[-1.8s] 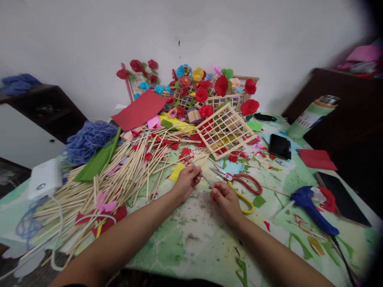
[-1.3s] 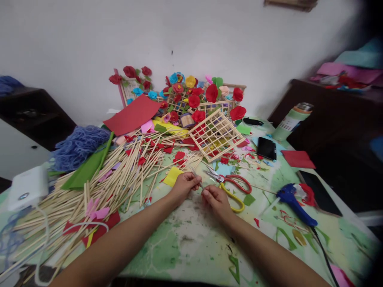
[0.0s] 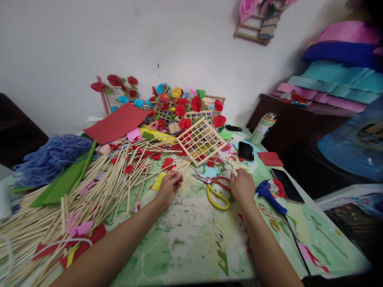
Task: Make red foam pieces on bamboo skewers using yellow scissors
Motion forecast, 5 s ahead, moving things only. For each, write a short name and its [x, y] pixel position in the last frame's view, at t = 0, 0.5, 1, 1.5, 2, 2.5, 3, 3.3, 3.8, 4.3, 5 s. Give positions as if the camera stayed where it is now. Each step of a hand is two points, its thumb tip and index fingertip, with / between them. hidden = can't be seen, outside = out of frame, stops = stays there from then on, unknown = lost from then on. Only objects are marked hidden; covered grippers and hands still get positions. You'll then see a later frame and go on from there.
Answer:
scissors with yellow and red handles: [214, 190] [214, 190] [214, 190] [214, 190] [214, 190] [210, 188] [208, 189] [206, 192] [214, 194] stops
bamboo skewer: hidden hidden hidden hidden hidden [126, 147] [175, 186] [174, 186] [168, 191] [174, 186] [183, 181]
clear tape roll: hidden hidden hidden hidden hidden [227, 168] [227, 168] [227, 168] [226, 168] [225, 160] [189, 184]
left hand: [184, 175]/[182, 178] [193, 209]/[193, 210] [133, 177]/[134, 177] [128, 176]/[132, 175] [133, 174]/[135, 174] [128, 158]/[129, 156] [177, 187]/[178, 187] [178, 188]/[178, 188] [173, 183]/[174, 185] [177, 179]/[177, 179] [184, 176]/[185, 177]
right hand: [232, 173]/[234, 173] [192, 185]/[192, 176] [199, 185]/[193, 177] [202, 182]/[197, 173] [222, 172]/[224, 165] [213, 193]/[212, 187] [214, 192]/[214, 180] [212, 195]/[211, 183] [222, 170]/[230, 171] [220, 168]/[224, 166] [194, 186]/[194, 181]

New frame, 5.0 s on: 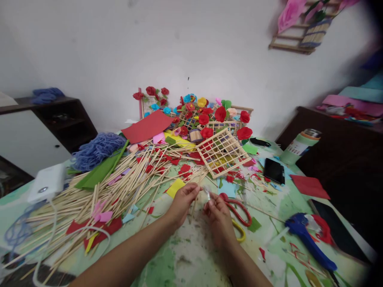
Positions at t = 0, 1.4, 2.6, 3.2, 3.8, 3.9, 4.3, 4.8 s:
bamboo skewer: [198, 191] [186, 178] [192, 188] [197, 188] [199, 185] [198, 185] [194, 187] [194, 184]
clear tape roll: [205, 197] [210, 199] [199, 203] [204, 205] [206, 202] [205, 201] [201, 201] [201, 201]
left hand: [200, 187]/[201, 188] [190, 178]/[190, 182] [195, 186]/[194, 190] [201, 192]/[198, 193] [201, 192]/[202, 194] [201, 192]/[201, 197] [198, 188]/[197, 192] [197, 188]/[197, 193]
right hand: [210, 200]/[210, 194] [215, 200]/[217, 193] [197, 214]/[206, 196] stops

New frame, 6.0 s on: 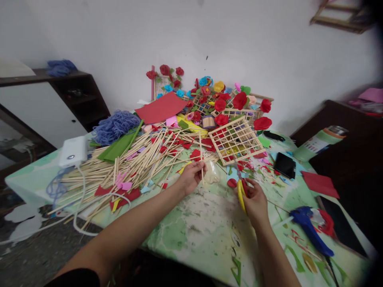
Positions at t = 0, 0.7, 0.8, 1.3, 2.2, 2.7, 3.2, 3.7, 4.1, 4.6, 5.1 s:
scissors with yellow and red handles: [242, 189] [219, 177] [218, 180] [215, 184] [213, 187] [217, 187] [217, 187] stops
bamboo skewer: [202, 159] [199, 159] [199, 159] [200, 160] [205, 155] [211, 154] [211, 157] [212, 157] [210, 159] [211, 156] [210, 165]
clear tape roll: [210, 171] [209, 171] [207, 172] [208, 176] [208, 177] [211, 177] [210, 179] [206, 185] [205, 186] stops
left hand: [205, 163]/[205, 166] [203, 162]/[203, 165] [203, 162]/[202, 165] [203, 162]/[205, 160] [208, 167]/[201, 150] [209, 169]/[209, 155] [209, 169]/[211, 157] [210, 170]/[211, 157] [211, 170]/[212, 158] [211, 171]/[209, 156] [213, 174]/[207, 168]
right hand: [235, 189]/[244, 179] [212, 177]/[222, 169] [209, 178]/[219, 171] [206, 181]/[217, 174] [204, 184]/[215, 176] [205, 186]/[216, 176] [205, 186]/[216, 177] [201, 190]/[216, 175] stops

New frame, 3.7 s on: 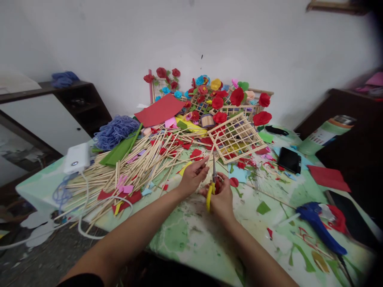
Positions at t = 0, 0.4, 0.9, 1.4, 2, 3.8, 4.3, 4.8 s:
scissors with yellow and red handles: [212, 187] [212, 187] [212, 187] [214, 188] [214, 186] [219, 177] [225, 180] [213, 183]
bamboo skewer: [210, 155] [209, 158] [210, 154] [208, 164] [208, 164] [209, 164] [211, 170] [208, 172]
clear tape roll: [206, 184] [205, 185] [205, 185] [206, 187] [206, 187] [212, 178] [214, 188] [206, 191]
left hand: [208, 169]/[210, 156] [209, 169]/[211, 156] [210, 170]/[208, 155] [212, 172]/[206, 167] [210, 172]/[206, 167] [211, 171]/[208, 176] [212, 172]/[212, 175] [211, 171]/[209, 174]
right hand: [201, 190]/[216, 174] [201, 190]/[217, 173] [202, 189]/[217, 173] [202, 189]/[216, 174] [204, 186]/[216, 173] [212, 181]/[224, 169] [218, 180]/[224, 172] [207, 187]/[215, 174]

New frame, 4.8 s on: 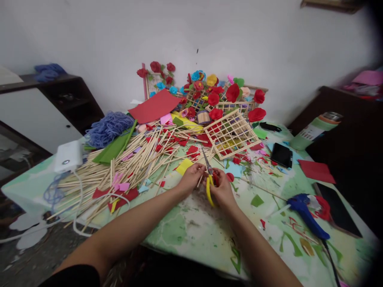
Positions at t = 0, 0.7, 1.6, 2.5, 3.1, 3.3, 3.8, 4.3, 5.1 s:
scissors with yellow and red handles: [210, 179] [217, 177] [216, 178] [215, 178] [218, 179] [221, 177] [221, 177] [221, 177] [225, 176]
bamboo skewer: [205, 168] [205, 169] [207, 171] [204, 175] [205, 177] [207, 175] [206, 172] [206, 172] [199, 170]
clear tape roll: [203, 187] [207, 184] [208, 184] [208, 185] [211, 179] stops
left hand: [207, 167]/[206, 170] [208, 169]/[207, 171] [210, 174]/[208, 173] [208, 178]/[207, 175] [210, 181]/[208, 175] [211, 178]/[208, 174] [211, 175]/[213, 171] [212, 175]/[216, 171] [205, 169]/[207, 167]
right hand: [203, 183]/[212, 170] [211, 179]/[217, 168] [211, 182]/[217, 168] [212, 184]/[216, 169] [213, 185]/[218, 168] [215, 183]/[221, 168] [213, 182]/[221, 166] [214, 182]/[222, 167] [224, 179]/[229, 164]

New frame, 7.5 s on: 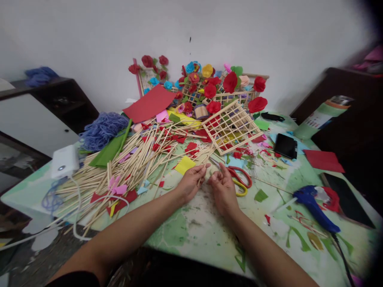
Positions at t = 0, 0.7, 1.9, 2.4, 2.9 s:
left hand: [207, 168]/[210, 165] [204, 165]/[207, 166] [206, 168]/[208, 162] [207, 169]/[206, 160] [208, 169]/[205, 171]

